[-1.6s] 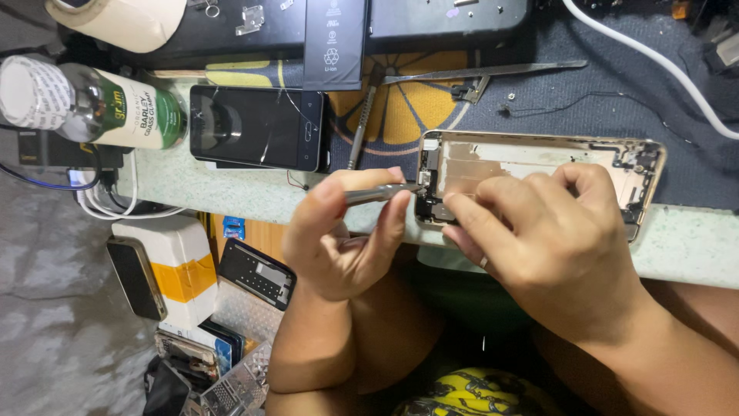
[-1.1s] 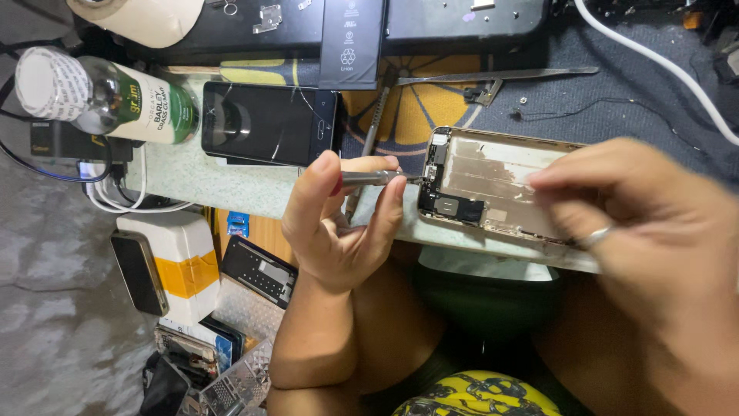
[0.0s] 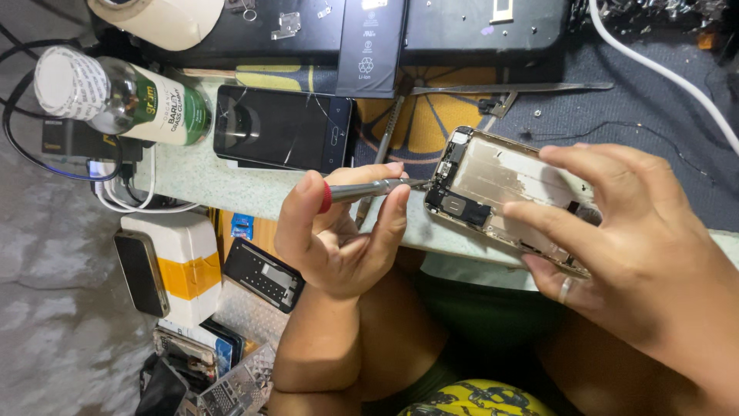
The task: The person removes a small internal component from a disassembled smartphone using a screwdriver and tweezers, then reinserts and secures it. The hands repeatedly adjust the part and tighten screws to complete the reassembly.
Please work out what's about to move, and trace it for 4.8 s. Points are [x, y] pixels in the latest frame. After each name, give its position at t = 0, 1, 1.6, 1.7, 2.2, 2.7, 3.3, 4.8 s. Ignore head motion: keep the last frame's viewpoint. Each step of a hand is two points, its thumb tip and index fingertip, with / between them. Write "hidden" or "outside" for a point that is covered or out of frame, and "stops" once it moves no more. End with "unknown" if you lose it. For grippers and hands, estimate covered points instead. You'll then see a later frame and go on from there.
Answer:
gold smartphone housing: [527, 203] [541, 221] [542, 222] [544, 222] [542, 225] [550, 213] stops
silver screwdriver with red cap: [367, 190] [395, 169] [404, 163] [396, 177] [377, 198] [416, 149] [433, 142] [415, 168]
metal craft knife with ribbed handle: [383, 148] [383, 148] [383, 148] [383, 148] [383, 148] [383, 148] [383, 148] [453, 280]
left hand: [402, 189]/[307, 177] [424, 175]/[340, 138] [432, 172]/[361, 132] [426, 181]/[350, 142] [410, 196]/[327, 185] [411, 175]/[415, 160] [423, 166]/[421, 154] [474, 255]/[470, 260]
right hand: [538, 253]/[515, 207] [539, 282]/[515, 234] [541, 284]/[520, 236] [543, 284]/[519, 233] [559, 283]/[524, 233] [568, 276]/[539, 232] [579, 279]/[551, 234] [533, 239]/[549, 173]

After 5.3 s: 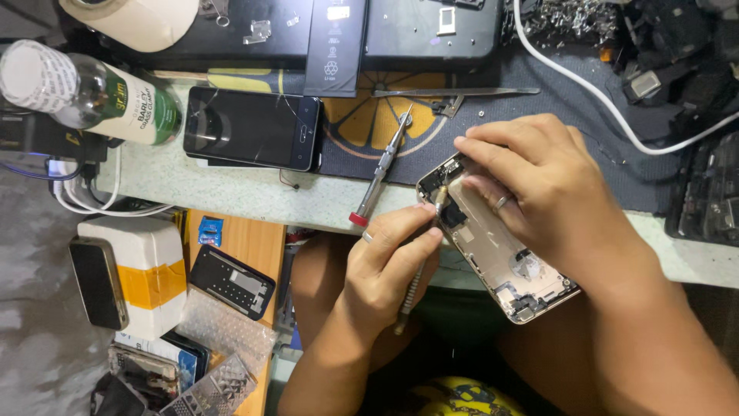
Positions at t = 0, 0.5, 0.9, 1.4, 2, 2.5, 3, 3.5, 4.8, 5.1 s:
left hand: [436, 239]/[435, 228] [440, 229]/[433, 232] [444, 228]/[435, 233] [443, 228]/[431, 233] [448, 232]/[442, 238] [451, 235]/[444, 240] [453, 235]/[442, 244] [445, 236]/[438, 239] [443, 242]/[435, 243] [444, 242]/[439, 246]
right hand: [465, 183]/[461, 141] [469, 179]/[463, 144] [468, 175]/[467, 152] [471, 180]/[465, 154] [472, 176]/[464, 154] [475, 176]/[467, 153] stops

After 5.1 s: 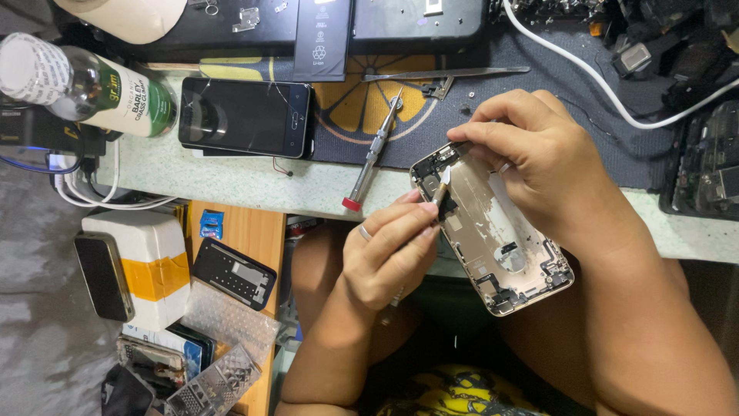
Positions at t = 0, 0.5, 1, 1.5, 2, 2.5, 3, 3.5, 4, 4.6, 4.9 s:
gold smartphone housing: [492, 229] [496, 229] [496, 230] [490, 233] [490, 232] [488, 233] [480, 232] [455, 232] [462, 233] [463, 228] [464, 227]
metal craft knife with ribbed handle: [416, 245] [413, 241] [393, 249] [398, 247] [398, 247] [405, 252] [397, 249] [402, 243] [413, 245] [430, 243] [432, 241]
left hand: [437, 224]/[432, 227] [437, 238]/[430, 241] [414, 219]/[417, 215] [416, 216]/[414, 211] [419, 217]/[414, 215] [431, 216]/[422, 216] [431, 214]/[417, 211] [428, 207]/[424, 201] [433, 215]/[432, 199] [444, 223]/[446, 209] [450, 219]/[448, 215]
right hand: [471, 154]/[457, 133] [467, 152]/[458, 134] [452, 176]/[461, 139] [462, 154]/[460, 137] [466, 151]/[462, 136] [489, 165]/[460, 146] [481, 172]/[471, 156] [469, 164]/[460, 141] [466, 162]/[459, 142] [479, 158]/[458, 139] [486, 161]/[458, 138]

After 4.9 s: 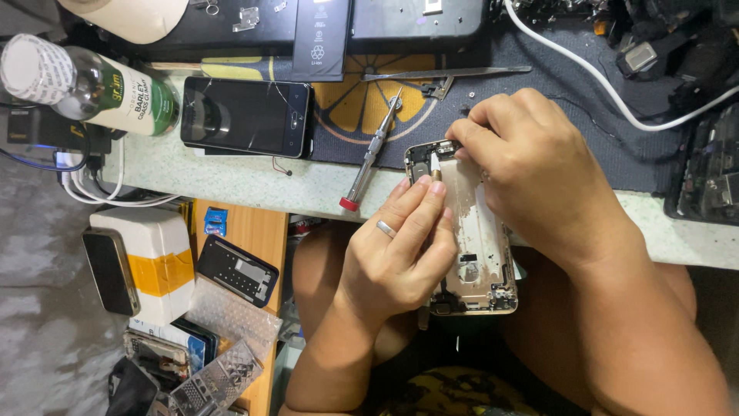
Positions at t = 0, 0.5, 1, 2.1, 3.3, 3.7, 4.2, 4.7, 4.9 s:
gold smartphone housing: [463, 228] [462, 229] [479, 228] [480, 226] stops
metal craft knife with ribbed handle: [430, 243] [388, 251] [391, 240] [384, 236] [397, 260] [399, 260] [399, 261] [391, 258] [385, 255]
small black speaker module: [421, 172] [421, 172] [421, 172] [421, 172] [421, 172] [421, 172] [421, 172] [421, 172] [417, 195]
left hand: [448, 220]/[446, 215] [422, 209]/[415, 209] [424, 205]/[409, 202] [423, 207]/[404, 201] [421, 209]/[404, 222] [423, 208]/[406, 223] [425, 209]/[405, 225] [421, 214]/[398, 222] [415, 216]/[394, 216]
right hand: [486, 161]/[457, 137] [472, 161]/[457, 138] [471, 156]/[448, 133] [467, 172]/[443, 158] [515, 141]/[512, 125] [557, 104]/[556, 97] [560, 99]/[557, 87] [446, 227]/[454, 177] [447, 213]/[455, 176]

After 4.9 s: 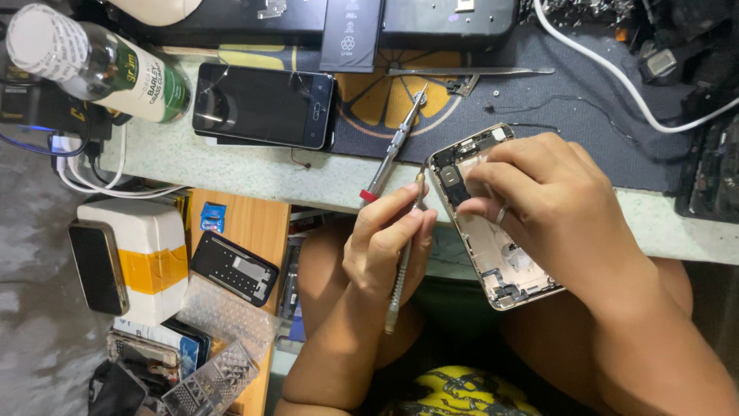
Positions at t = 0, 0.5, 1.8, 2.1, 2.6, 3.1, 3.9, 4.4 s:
gold smartphone housing: [501, 216] [486, 215] [484, 210] [484, 213] [500, 223] [514, 208] [522, 201] [524, 199]
metal craft knife with ribbed handle: [405, 248] [425, 246] [425, 244] [425, 245] [427, 247] [446, 250] [450, 251] [444, 248]
small black speaker module: [454, 185] [449, 173] [463, 155] [466, 158] [468, 179] [465, 183] [464, 187] [478, 170]
left hand: [435, 211]/[418, 209] [450, 224]/[443, 213] [448, 221]/[442, 213] [451, 221]/[442, 213] [472, 244]/[447, 215] [489, 247]/[457, 213] [483, 229]/[463, 212] [483, 228]/[461, 209]
right hand: [464, 209]/[475, 173] [456, 199]/[474, 167] [479, 190]/[472, 175] [484, 190]/[482, 170] [489, 208]/[490, 186] [484, 215]/[485, 193] [477, 216]/[484, 203] [495, 181]/[507, 173]

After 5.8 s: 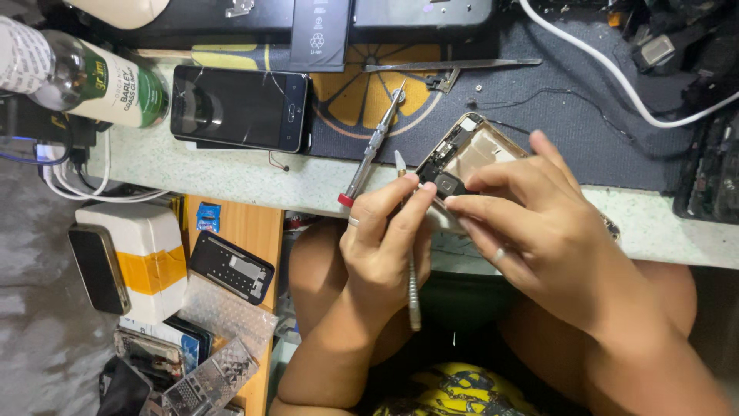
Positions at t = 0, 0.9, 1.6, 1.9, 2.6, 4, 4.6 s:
gold smartphone housing: [515, 199] [536, 238] [519, 252] [508, 282] [483, 263] [498, 280] [489, 281]
silver screwdriver with red cap: [374, 144] [374, 144] [374, 144] [374, 144] [375, 143] [424, 248] [421, 241]
metal craft knife with ribbed handle: [409, 243] [414, 240] [417, 241] [534, 140] [500, 143] stops
small black speaker module: [449, 185] [441, 217] stops
left hand: [419, 208]/[426, 184] [422, 211]/[429, 178] [418, 210]/[435, 183] [451, 162]/[472, 129] [384, 167]/[364, 155] [420, 272]/[420, 270] [444, 237]/[401, 271]
right hand: [469, 235]/[457, 206] [517, 313]/[565, 276] [547, 269]/[535, 241] [524, 296]/[520, 271] [508, 249]/[501, 219] [488, 232]/[481, 206] [472, 228]/[466, 204]

